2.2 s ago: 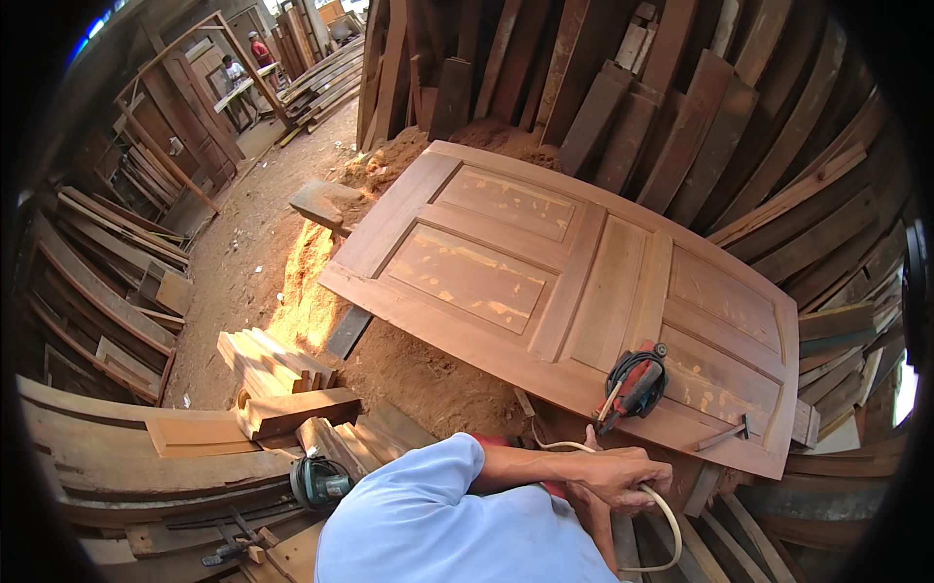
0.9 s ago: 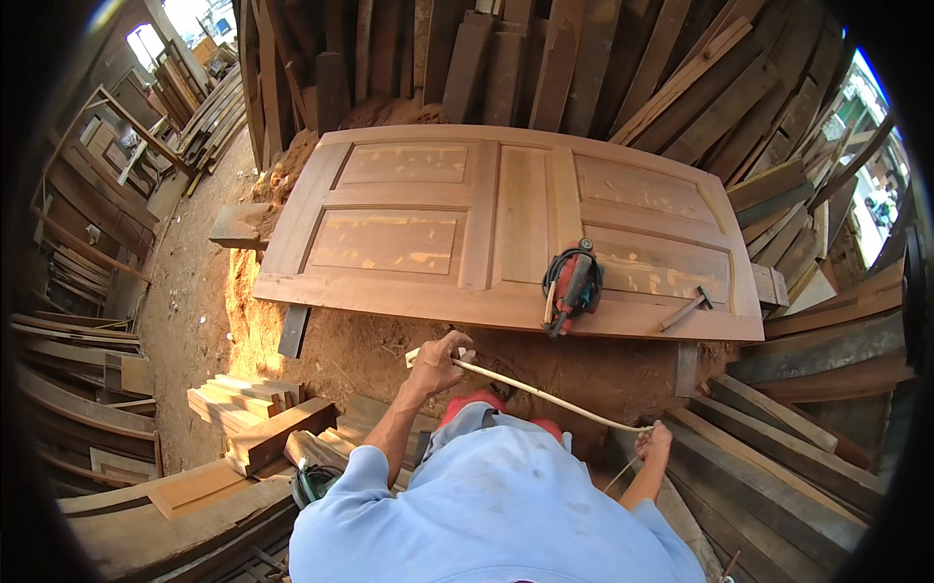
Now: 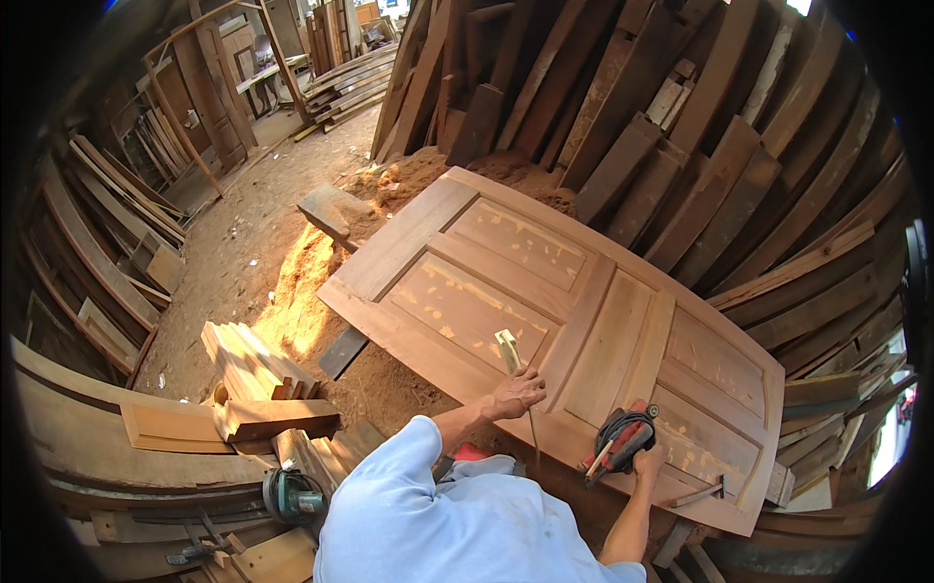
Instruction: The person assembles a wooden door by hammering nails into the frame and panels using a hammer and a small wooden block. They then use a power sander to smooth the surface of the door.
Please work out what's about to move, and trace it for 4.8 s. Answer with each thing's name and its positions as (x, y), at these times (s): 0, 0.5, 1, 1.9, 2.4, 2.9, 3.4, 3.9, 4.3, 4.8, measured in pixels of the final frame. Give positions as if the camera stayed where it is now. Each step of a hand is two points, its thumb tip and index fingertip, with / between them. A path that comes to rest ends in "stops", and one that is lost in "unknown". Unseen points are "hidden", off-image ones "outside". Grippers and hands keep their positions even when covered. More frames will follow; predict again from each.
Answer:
cream power strip with cable: (509, 351) (529, 371) (539, 386) (525, 406) stops
black planer cord with blue plug: (625, 437) (621, 439) (622, 443) (616, 461) (596, 477) (582, 485) (579, 479) (586, 465) stops
left hand: (532, 401)/(538, 400) (550, 439)/(557, 435) (568, 416)/(569, 416) (606, 457)/(625, 438) (575, 489)/(586, 480) (560, 474)/(557, 475) (584, 477)/(578, 468) (588, 433)/(584, 430) (590, 457)/(587, 455) (591, 448)/(594, 443)
right hand: (644, 451)/(657, 438) (647, 455)/(645, 449) (639, 443)/(644, 432) (637, 455)/(628, 458) (621, 480)/(604, 476) (610, 499)/(606, 497) (601, 491)/(602, 483) (621, 492)/(627, 477) (613, 486)/(604, 484) (587, 494)/(591, 492)

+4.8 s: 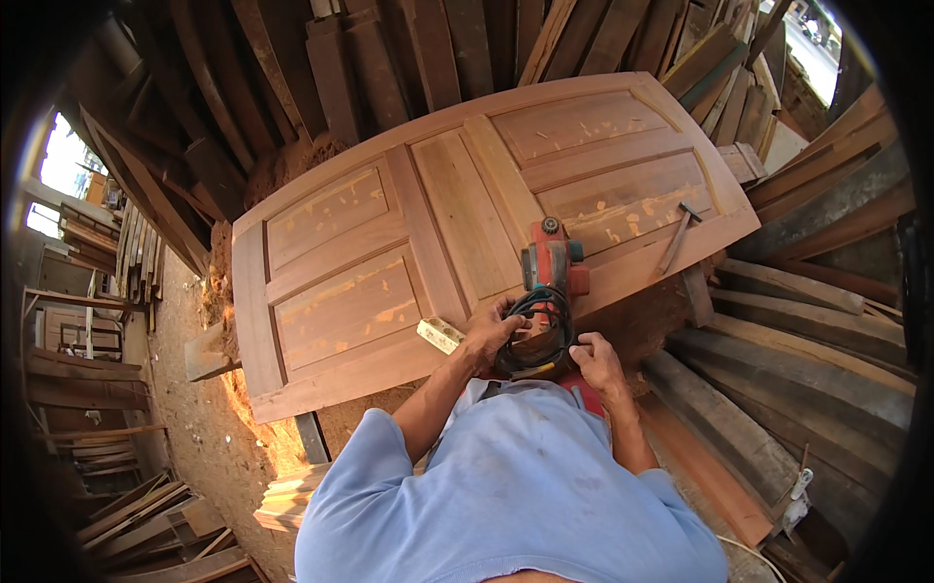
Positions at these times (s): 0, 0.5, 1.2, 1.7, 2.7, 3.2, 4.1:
black planer cord with blue plug: (536, 329) (535, 324) (543, 330) (540, 328) (549, 351) (558, 364) (533, 354)
left hand: (527, 314)/(527, 305) (533, 313)/(532, 308) (538, 305)/(534, 310) (528, 310)/(525, 312) (524, 360)/(516, 345) (568, 380)/(557, 369) (522, 356)/(520, 348)
right hand: (571, 347)/(575, 339) (541, 336)/(538, 324) (553, 339)/(567, 328) (565, 353)/(558, 346) (633, 361)/(625, 359) (552, 402)/(551, 397) (530, 373)/(532, 372)

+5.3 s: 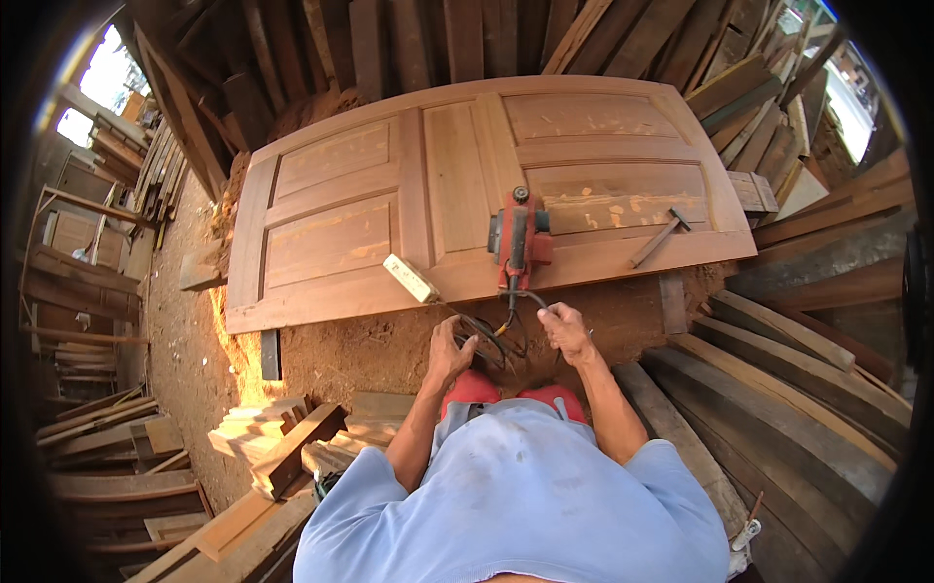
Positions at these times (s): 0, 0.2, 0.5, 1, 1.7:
black planer cord with blue plug: (493, 335) (502, 334) (497, 339) (500, 353) (467, 313)
left hand: (476, 337)/(460, 318) (506, 324)/(510, 321) (504, 327)/(505, 331) (470, 366)/(472, 368) (429, 287)/(422, 276)
right hand: (541, 312)/(544, 320) (526, 342)/(525, 341) (541, 365)/(546, 360) (626, 335)/(619, 333) (481, 289)/(487, 292)

